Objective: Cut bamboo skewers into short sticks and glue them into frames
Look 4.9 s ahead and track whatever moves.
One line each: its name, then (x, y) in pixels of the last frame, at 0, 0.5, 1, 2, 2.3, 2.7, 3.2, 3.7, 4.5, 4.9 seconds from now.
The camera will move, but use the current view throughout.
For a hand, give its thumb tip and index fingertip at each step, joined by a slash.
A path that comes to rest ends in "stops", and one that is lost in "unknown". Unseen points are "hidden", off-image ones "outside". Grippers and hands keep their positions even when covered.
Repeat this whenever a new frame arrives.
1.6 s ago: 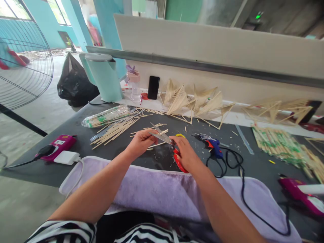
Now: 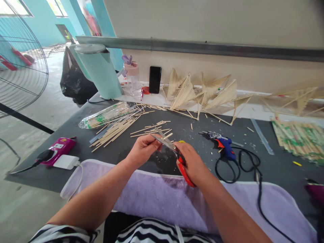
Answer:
red and yellow handled scissors: (177, 154) (178, 156) (179, 156) (176, 158) (176, 159) (176, 159) (183, 154) (185, 157) (181, 159) (182, 158)
left hand: (162, 141)/(162, 148) (162, 142)/(162, 147) (163, 144)/(162, 151) (160, 141)/(161, 147) (158, 142)/(159, 149) (159, 143)/(158, 150) (156, 138)/(158, 140) (164, 141)/(166, 145) (165, 144)/(165, 149) (165, 142)/(164, 150)
right hand: (179, 160)/(171, 146) (180, 163)/(171, 150) (182, 163)/(173, 151) (180, 166)/(172, 151) (180, 166)/(172, 152) (180, 166)/(172, 154) (185, 158)/(178, 149) (187, 162)/(178, 153) (186, 166)/(174, 153) (185, 165)/(174, 153)

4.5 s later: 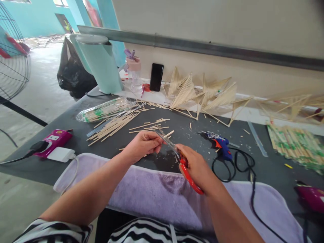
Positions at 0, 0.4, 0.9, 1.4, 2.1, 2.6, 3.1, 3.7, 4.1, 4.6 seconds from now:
right hand: (184, 163)/(173, 150) (183, 162)/(173, 150) (181, 161)/(172, 148) (181, 163)/(172, 148) (179, 161)/(171, 151) stops

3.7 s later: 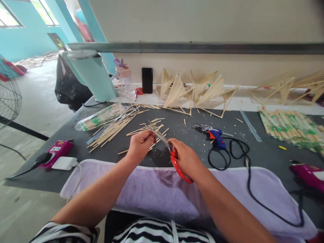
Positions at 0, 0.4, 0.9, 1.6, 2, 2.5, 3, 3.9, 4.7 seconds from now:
red and yellow handled scissors: (171, 148) (171, 148) (172, 150) (179, 149) (185, 150) (188, 149) stops
bamboo skewer: (148, 138) (149, 137) (150, 138) (143, 137) (146, 140) (158, 147) (159, 152) (133, 137) hidden
left hand: (153, 136)/(156, 143) (154, 136)/(157, 142) (155, 136)/(157, 142) (150, 132)/(152, 134) (155, 135)/(156, 138) (165, 150)/(163, 152) (163, 157)/(164, 158) (142, 135)/(141, 137) (153, 136)/(151, 137)
right hand: (174, 155)/(167, 146) (175, 155)/(168, 147) (174, 156)/(167, 149) (181, 153)/(174, 144) (189, 159)/(183, 143) (175, 147)/(170, 142) (173, 156)/(172, 160) (168, 158)/(159, 154) (181, 150)/(183, 145)

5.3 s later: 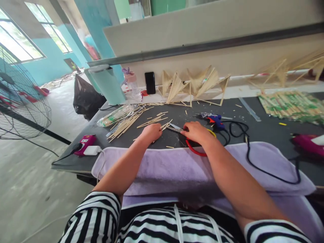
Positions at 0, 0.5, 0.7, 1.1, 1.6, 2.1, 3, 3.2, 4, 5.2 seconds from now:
shortened bamboo skewer: (158, 132) (158, 132) (158, 132) (147, 119) (160, 120) (157, 119) (164, 116) (165, 113) (156, 115) (157, 115)
bamboo skewer: hidden (150, 125) (146, 129) (151, 115) (165, 119) (162, 116) (166, 113) (167, 110) (155, 113) (157, 113)
left hand: (160, 130)/(160, 131) (152, 132)/(153, 133) (151, 127)/(150, 127) (153, 109)/(151, 106) (167, 114)/(168, 121) (162, 113)/(166, 119) (151, 128)/(151, 128) (154, 124)/(153, 125) (161, 117)/(160, 120) (163, 117)/(162, 121)
right hand: (182, 131)/(184, 130) (184, 128)/(187, 127) (186, 127)/(189, 126) (186, 128)/(189, 127) (176, 125)/(175, 124) (156, 133)/(161, 136) (161, 127)/(162, 130) (162, 127)/(163, 130) (162, 130)/(160, 132) (160, 131)/(161, 133)

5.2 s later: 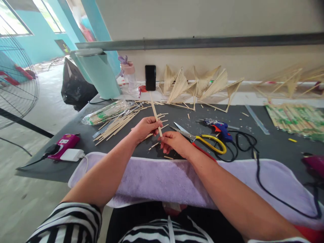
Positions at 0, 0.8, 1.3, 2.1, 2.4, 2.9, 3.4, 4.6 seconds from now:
red and yellow handled scissors: (194, 138) (194, 138) (194, 138) (194, 138) (196, 138) (256, 233) hidden outside
shortened bamboo skewer: (156, 119) (150, 123) (145, 101) (152, 222) (153, 225) (156, 229) (157, 240) outside
bamboo skewer: (156, 116) (150, 121) (143, 97) (155, 221) (155, 223) (158, 228) (159, 238) outside
left hand: (163, 122)/(162, 126) (146, 106)/(152, 111) (142, 75)/(148, 90) (167, 224)/(163, 228) (166, 224)/(163, 229) (169, 229)/(167, 234) outside outside
right hand: (159, 138)/(159, 140) (156, 142)/(156, 145) (164, 136)/(158, 125) (202, 145)/(201, 135) (206, 143)/(204, 132) outside/(242, 236) unknown

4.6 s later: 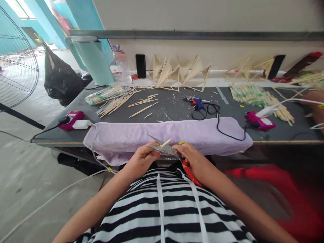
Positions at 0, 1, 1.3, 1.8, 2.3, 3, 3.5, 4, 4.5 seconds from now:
red and yellow handled scissors: (180, 157) (179, 158) (178, 159) (177, 156) (176, 158) (184, 153) (183, 155) (178, 152) (179, 154)
shortened bamboo skewer: (155, 151) (154, 153) (154, 153) (150, 165) (149, 166) (137, 115) (137, 108) (129, 114) (129, 114)
bamboo skewer: (156, 151) (155, 152) (155, 153) (152, 162) (151, 163) (161, 150) (159, 153) (158, 147) (159, 151)
left hand: (159, 151)/(159, 159) (159, 152)/(161, 160) (159, 150)/(160, 160) (160, 157)/(158, 165) (158, 156)/(158, 161) (146, 117)/(147, 120) (144, 109)/(144, 107) (164, 147)/(166, 148) (165, 150)/(168, 151)
right hand: (185, 162)/(171, 151) (185, 165)/(174, 157) (183, 166)/(173, 158) (184, 161)/(172, 153) (183, 165)/(173, 158) (188, 161)/(180, 151) (187, 162)/(178, 153) (182, 162)/(174, 150) (183, 163)/(175, 150)

